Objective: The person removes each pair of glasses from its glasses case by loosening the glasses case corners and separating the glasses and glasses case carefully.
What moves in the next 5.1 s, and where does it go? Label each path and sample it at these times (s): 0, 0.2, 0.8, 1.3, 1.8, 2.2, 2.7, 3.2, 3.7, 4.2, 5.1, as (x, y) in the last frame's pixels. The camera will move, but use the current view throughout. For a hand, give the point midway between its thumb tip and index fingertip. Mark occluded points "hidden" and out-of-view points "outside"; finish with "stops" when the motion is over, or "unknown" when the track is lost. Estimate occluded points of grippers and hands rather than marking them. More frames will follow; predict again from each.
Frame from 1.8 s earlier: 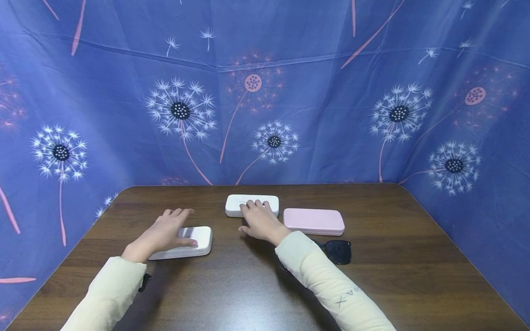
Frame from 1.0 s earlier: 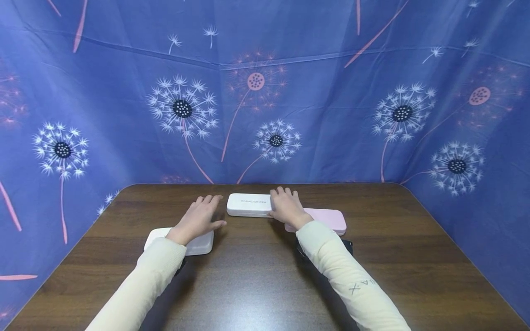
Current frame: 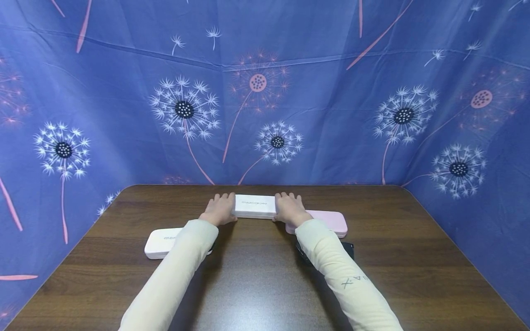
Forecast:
white glasses case: (254, 206) (254, 206) (255, 205) (257, 204) (258, 208) (259, 216) (260, 230) (260, 240) (259, 248) stops
left hand: (239, 208) (240, 206) (240, 206) (241, 205) (240, 207) (241, 217) (241, 232) (240, 244) (239, 250) stops
right hand: (280, 212) (280, 212) (279, 211) (281, 209) (283, 214) (284, 222) (285, 234) (286, 244) (286, 253) stops

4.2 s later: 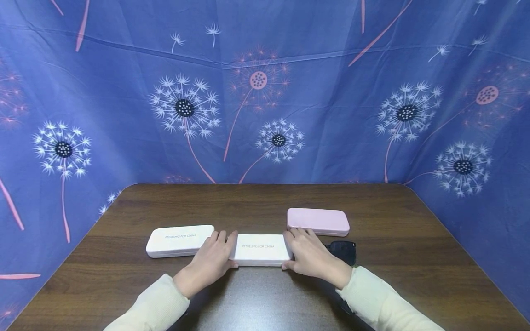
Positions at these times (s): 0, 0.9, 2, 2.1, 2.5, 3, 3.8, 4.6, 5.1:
right hand: (287, 255) (286, 254) (287, 255) (287, 255) (288, 253) (288, 250) (287, 245) (290, 235) (288, 232)

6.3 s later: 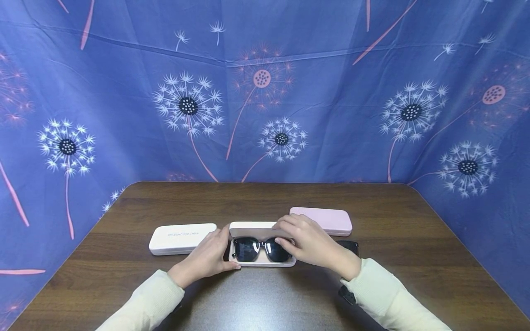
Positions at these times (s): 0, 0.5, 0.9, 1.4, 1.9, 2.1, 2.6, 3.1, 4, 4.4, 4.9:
black sunglasses: (263, 249) (263, 249) (263, 249) (262, 249) (262, 249) (262, 249) (261, 248) (262, 250) (269, 251) (284, 250) (304, 254)
right hand: (279, 237) (274, 251) (272, 255) (270, 251) (270, 251) (270, 252) (268, 252) (268, 252) (275, 248) (290, 249) (311, 250)

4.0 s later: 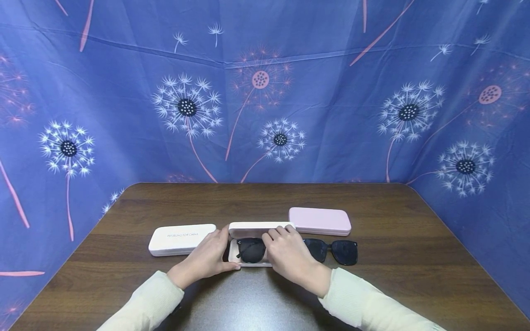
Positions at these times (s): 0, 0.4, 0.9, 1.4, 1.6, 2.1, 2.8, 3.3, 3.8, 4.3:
black sunglasses: (267, 250) (282, 250) (302, 253) (320, 258) (327, 262) (336, 271) stops
right hand: (273, 248) (288, 248) (309, 249) (328, 255) (335, 260) (343, 268) (345, 273) (342, 272) (320, 252) (303, 234)

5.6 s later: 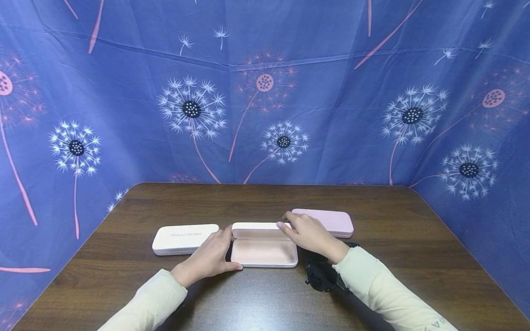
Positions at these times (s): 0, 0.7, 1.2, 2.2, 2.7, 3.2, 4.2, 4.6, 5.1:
white glasses case: (265, 247) (265, 247) (265, 248) (265, 249) (265, 250) (264, 251) (264, 248) (260, 235) (250, 217)
left hand: (241, 249) (242, 248) (242, 249) (242, 249) (243, 250) (245, 253) (245, 250) (242, 236) (234, 217)
right hand: (284, 224) (282, 228) (281, 235) (281, 249) (280, 259) (283, 256) (289, 252) (284, 239) (274, 220)

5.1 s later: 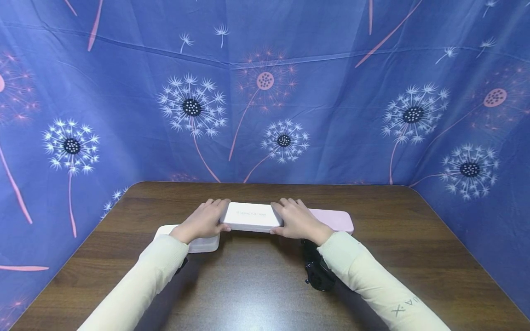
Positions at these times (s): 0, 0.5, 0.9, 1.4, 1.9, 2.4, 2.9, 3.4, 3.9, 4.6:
white glasses case: (251, 216) (241, 209) (235, 209) stops
left hand: (234, 216) (225, 208) (220, 209) (217, 209) (216, 210) (227, 207) (252, 214) (274, 220) (290, 220) (300, 222)
right hand: (275, 219) (264, 211) (258, 210) (255, 209) (257, 209) (275, 205) (302, 210) (325, 219) (341, 221) (345, 224)

